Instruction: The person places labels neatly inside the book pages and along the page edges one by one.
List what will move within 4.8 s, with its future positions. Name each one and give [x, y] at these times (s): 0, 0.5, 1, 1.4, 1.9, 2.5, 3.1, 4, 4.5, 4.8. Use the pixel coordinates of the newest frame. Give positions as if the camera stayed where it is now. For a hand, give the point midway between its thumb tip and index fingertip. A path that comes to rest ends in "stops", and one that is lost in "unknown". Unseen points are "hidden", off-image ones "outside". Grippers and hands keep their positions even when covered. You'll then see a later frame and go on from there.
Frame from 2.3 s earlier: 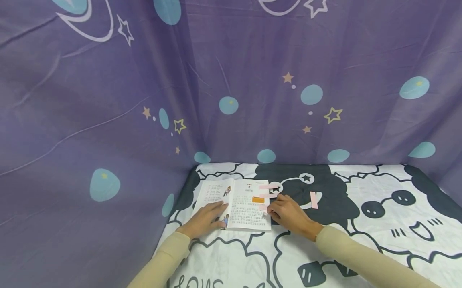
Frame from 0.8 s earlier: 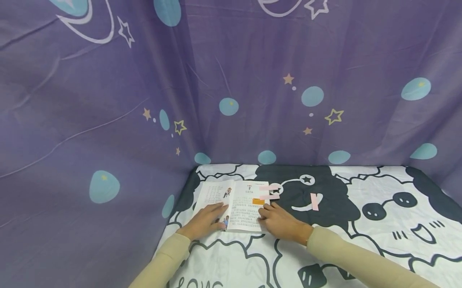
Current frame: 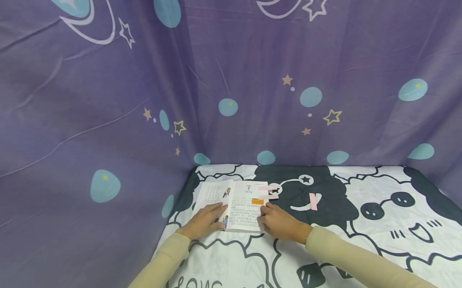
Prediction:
pink sticky label: [260, 220] [187, 216] stops
right hand: [257, 223] [275, 210] [297, 205] [305, 206] [308, 209] [310, 205] [309, 205] [308, 205] stops

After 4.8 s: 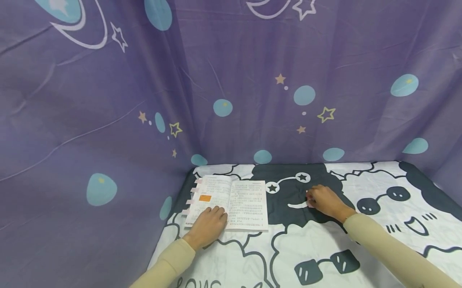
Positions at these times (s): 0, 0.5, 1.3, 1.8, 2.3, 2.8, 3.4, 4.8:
right hand: [304, 200] [303, 196] [306, 195] [306, 194] [305, 192] [306, 193] [305, 192] [306, 188]

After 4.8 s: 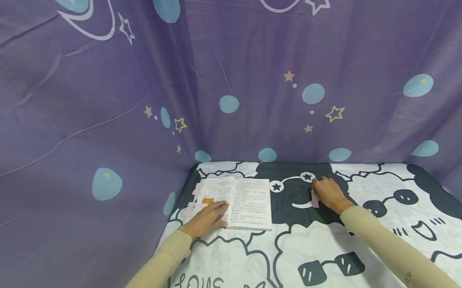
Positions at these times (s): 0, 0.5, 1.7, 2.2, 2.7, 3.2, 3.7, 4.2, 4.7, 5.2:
pink sticky label: [314, 194] [314, 192] [304, 186] [294, 186] [284, 183] [277, 184] [270, 184] [263, 186] stops
right hand: [311, 188] [311, 188] [300, 185] [291, 185] [282, 185] [276, 185] [269, 183] [260, 183] [259, 186] [260, 190]

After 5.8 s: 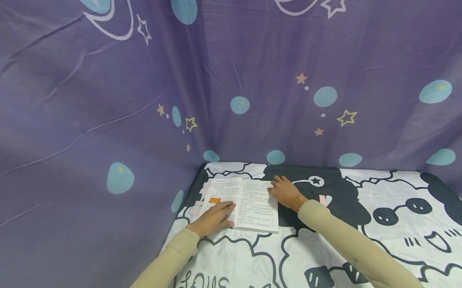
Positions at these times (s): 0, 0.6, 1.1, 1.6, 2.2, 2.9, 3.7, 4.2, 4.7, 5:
right hand: [268, 191] [287, 194] [304, 199] [314, 210] [317, 211] [318, 205] [318, 204] [318, 203] [318, 201] [316, 200]

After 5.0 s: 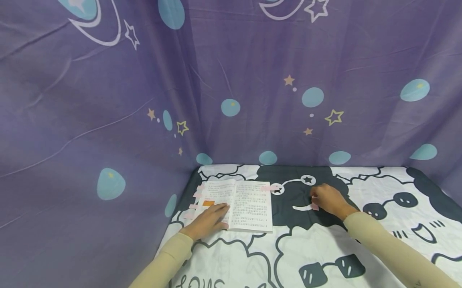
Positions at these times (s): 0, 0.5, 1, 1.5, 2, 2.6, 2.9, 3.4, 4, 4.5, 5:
pink sticky label: hidden hidden hidden hidden hidden hidden hidden hidden [314, 193] [310, 190] [304, 191]
right hand: [307, 198] [309, 195] [310, 195] [310, 195] [310, 193] [310, 192] [311, 190] [311, 191] [309, 191] [306, 190] [301, 191]

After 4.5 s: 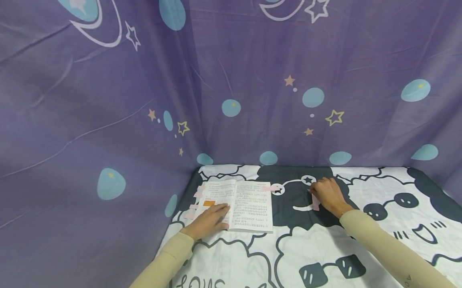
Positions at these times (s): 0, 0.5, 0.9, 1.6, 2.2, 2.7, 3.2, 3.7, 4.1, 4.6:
pink sticky label: [310, 190] [304, 191] [298, 192] [286, 193] [272, 194] [265, 196] stops
right hand: [306, 190] [302, 191] [295, 191] [283, 192] [270, 195] [262, 195] [259, 198] [261, 202] [261, 201] [268, 201]

